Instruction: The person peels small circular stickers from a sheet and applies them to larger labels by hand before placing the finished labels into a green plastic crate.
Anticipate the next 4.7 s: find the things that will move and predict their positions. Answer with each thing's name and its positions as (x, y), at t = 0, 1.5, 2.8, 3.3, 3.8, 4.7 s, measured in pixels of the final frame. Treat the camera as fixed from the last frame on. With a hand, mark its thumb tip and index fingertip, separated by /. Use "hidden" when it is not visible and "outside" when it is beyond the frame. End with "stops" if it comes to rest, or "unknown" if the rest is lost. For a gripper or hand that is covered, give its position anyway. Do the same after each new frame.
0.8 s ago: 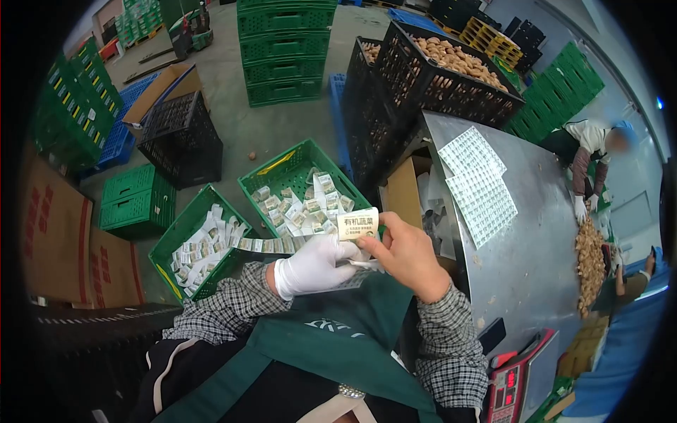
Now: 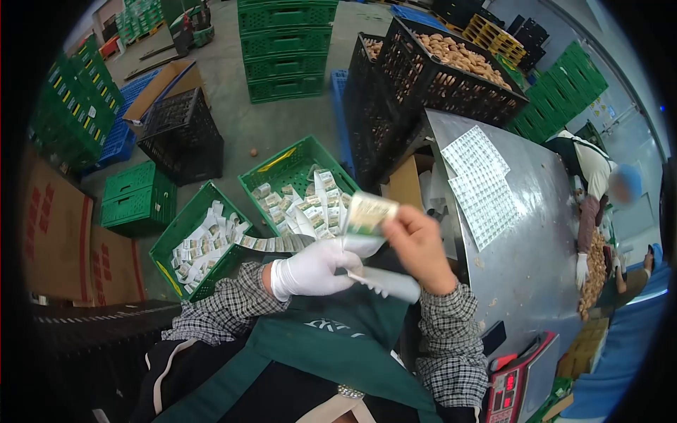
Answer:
strip of printed vegetable labels: (369, 216) (351, 227) (358, 235) (359, 237) (353, 244) (359, 238)
sheet of small round stickers: (383, 283) (356, 289) (370, 272) (366, 274) (367, 284) (378, 276)
left hand: (357, 273)/(364, 272) (356, 264)/(357, 256) (355, 278)/(357, 275) stops
right hand: (383, 222)/(381, 210) (374, 235)/(376, 233) (373, 247)/(377, 209) (374, 248)/(383, 251) (366, 249)/(364, 208) (379, 245)/(379, 232)

